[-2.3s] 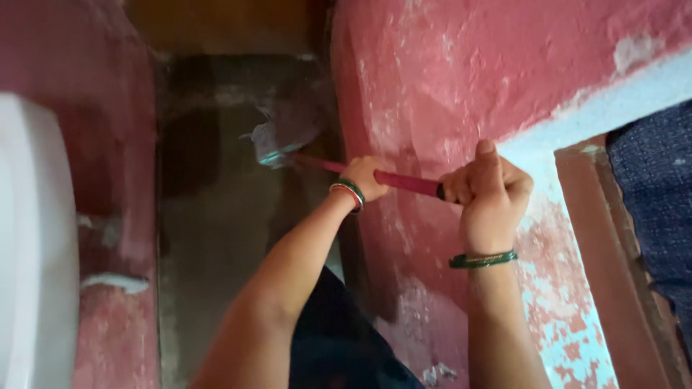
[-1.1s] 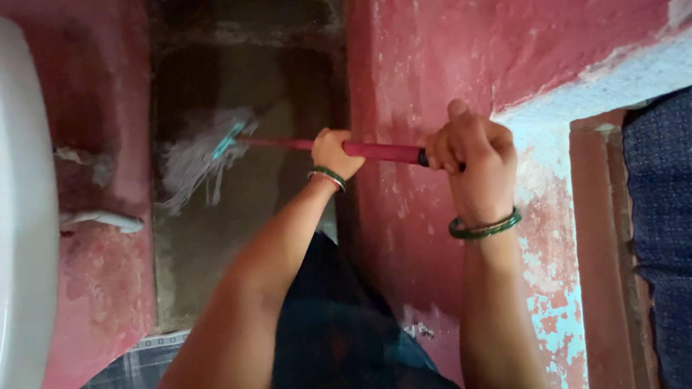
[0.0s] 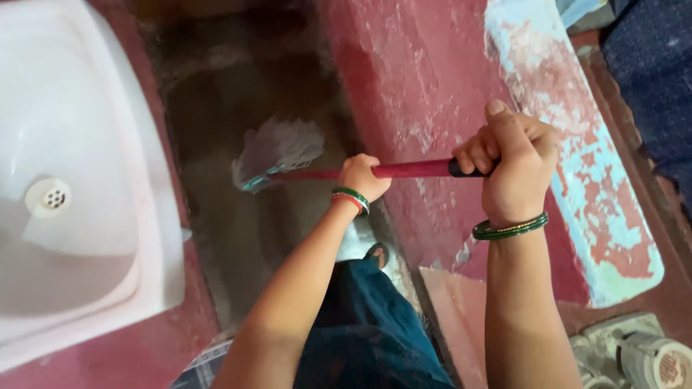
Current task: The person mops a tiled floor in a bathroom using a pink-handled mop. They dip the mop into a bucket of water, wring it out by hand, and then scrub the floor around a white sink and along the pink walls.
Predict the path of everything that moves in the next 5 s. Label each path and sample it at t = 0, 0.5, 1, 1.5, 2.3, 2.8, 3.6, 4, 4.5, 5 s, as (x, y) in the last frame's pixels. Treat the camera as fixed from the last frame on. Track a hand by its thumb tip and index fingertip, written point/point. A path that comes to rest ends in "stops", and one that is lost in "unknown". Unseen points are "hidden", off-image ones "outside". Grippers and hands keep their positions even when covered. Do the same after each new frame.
pink-handled string mop: (335, 174) (333, 279) (396, 255) (437, 240) (362, 336) (411, 310) (450, 383) outside outside outside
left hand: (388, 170)/(381, 174) (382, 236)/(369, 254) (434, 229)/(416, 243) (463, 243)/(453, 244) (388, 290)/(380, 293) (437, 266)/(421, 279) (481, 338)/(467, 338) outside outside outside
right hand: (499, 104)/(507, 153) (495, 206)/(510, 251) (564, 272)/(578, 310) (596, 293)/(585, 328) (510, 308)/(534, 342) (560, 345)/(584, 379) outside outside outside outside

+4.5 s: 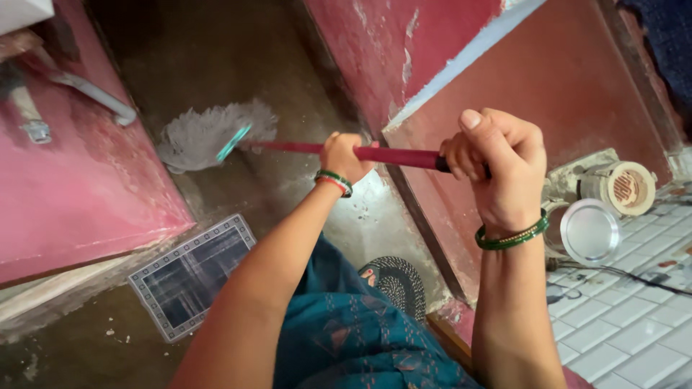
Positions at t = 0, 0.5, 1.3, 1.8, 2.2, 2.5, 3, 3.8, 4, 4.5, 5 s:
pink-handled string mop: (317, 149) (398, 165) (362, 246) (459, 237) (420, 283) (354, 324) (392, 342) outside outside (349, 375) outside
left hand: (378, 145)/(356, 158) (444, 171)/(429, 174) (400, 218)/(385, 227) (491, 222)/(472, 228) (458, 268)/(451, 265) (399, 300)/(390, 296) (427, 314)/(409, 316) outside outside (368, 368)/(364, 360) outside
right hand: (473, 117)/(486, 163) (593, 173)/(590, 224) (530, 243)/(545, 275) (650, 308)/(650, 351) (661, 378)/outside outside outside outside outside outside outside

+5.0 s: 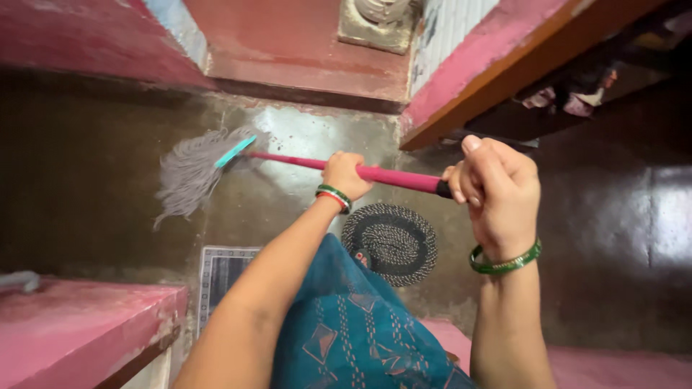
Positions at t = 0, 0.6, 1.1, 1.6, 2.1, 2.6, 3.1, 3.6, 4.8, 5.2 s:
pink-handled string mop: (319, 164) (453, 190) (321, 224) (224, 243) (331, 262) (384, 298) (298, 311) (323, 308) (252, 332) (323, 351)
left hand: (378, 169)/(359, 178) (491, 212)/(483, 211) (390, 247)/(387, 241) (297, 247)/(293, 244) (392, 278)/(372, 273) (428, 314)/(427, 306) (355, 314)/(354, 306) (389, 307)/(369, 309) (314, 319)/(299, 319) (388, 346)/(361, 343)
right hand: (475, 141)/(481, 184) (685, 216)/(664, 273) (538, 294)/(504, 337) (363, 279)/(357, 313) outside outside outside outside outside outside

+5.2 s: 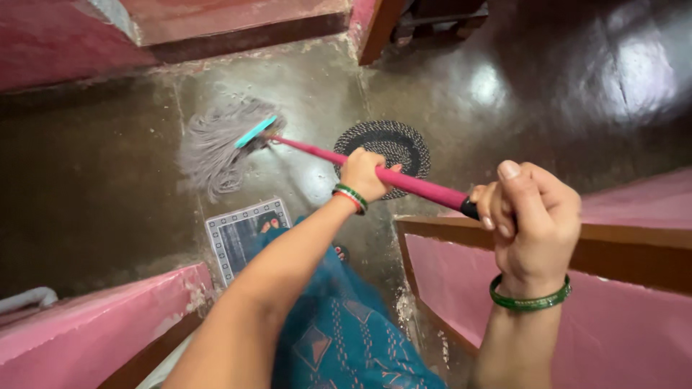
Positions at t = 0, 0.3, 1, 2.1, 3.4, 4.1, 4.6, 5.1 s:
pink-handled string mop: (337, 159) (370, 138) (238, 186) (340, 291) (332, 163) (283, 75) (215, 167) (284, 176)
left hand: (401, 171)/(376, 181) (428, 167)/(404, 170) (313, 211)/(310, 206) (396, 305)/(381, 299) (393, 196)/(374, 198) (342, 126)/(338, 123) (282, 171)/(271, 180) (346, 178)/(328, 190)
right hand: (514, 166)/(514, 211) (512, 171)/(504, 218) (424, 199)/(409, 240) outside (481, 260)/(449, 295) (419, 79)/(408, 120) (340, 132)/(350, 165) (434, 174)/(439, 218)

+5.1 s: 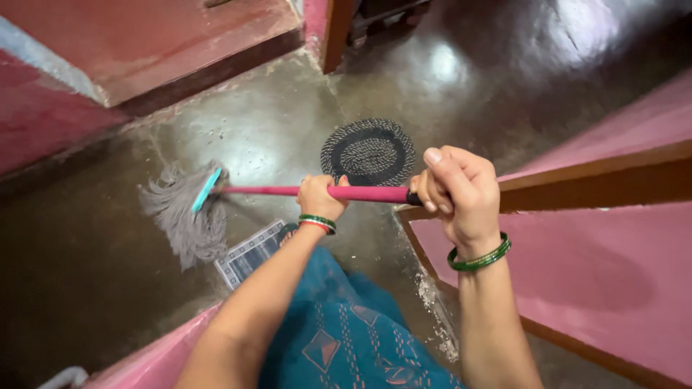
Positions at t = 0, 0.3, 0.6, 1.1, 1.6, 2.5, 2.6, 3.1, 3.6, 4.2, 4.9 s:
pink-handled string mop: (293, 191) (310, 153) (313, 114) (224, 83) (152, 78) (180, 97) (196, 104) (308, 174) (441, 230) (357, 316) outside
left hand: (346, 180)/(332, 196) (363, 156)/(346, 167) (364, 127)/(363, 125) (285, 97)/(282, 104) (225, 72)/(224, 85) (251, 92)/(248, 99) (264, 98)/(259, 104) (360, 178)/(351, 177) (490, 241)/(477, 239) (418, 330)/(416, 319) outside
right hand: (435, 151)/(449, 189) (443, 132)/(450, 172) (473, 40)/(474, 78) outside outside outside outside (471, 83)/(480, 119) outside outside outside

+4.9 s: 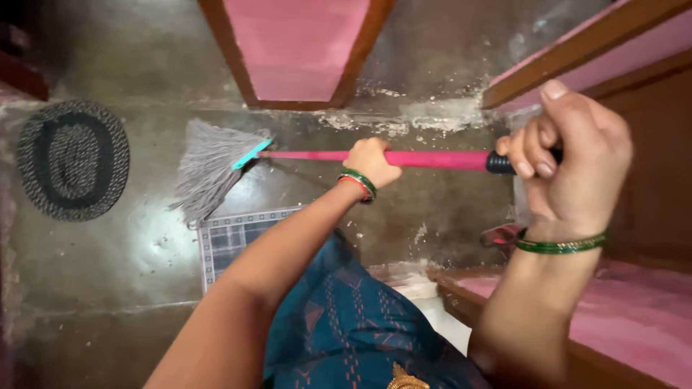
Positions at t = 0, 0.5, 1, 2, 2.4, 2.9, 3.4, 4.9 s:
pink-handled string mop: (342, 156) (421, 157) (301, 172) (428, 241) (436, 220) (338, 160) (359, 206) (324, 238)
left hand: (395, 166)/(392, 158) (463, 183)/(465, 174) (392, 194)/(373, 187) (463, 290)/(459, 286) (448, 283)/(450, 276) (358, 226)/(365, 222) (375, 274)/(369, 265) (329, 285)/(331, 278)
right hand: (561, 88)/(556, 137) (659, 123)/(630, 186) (596, 100)/(560, 149) outside (631, 359)/outside (511, 294)/(471, 306) (513, 378)/outside outside

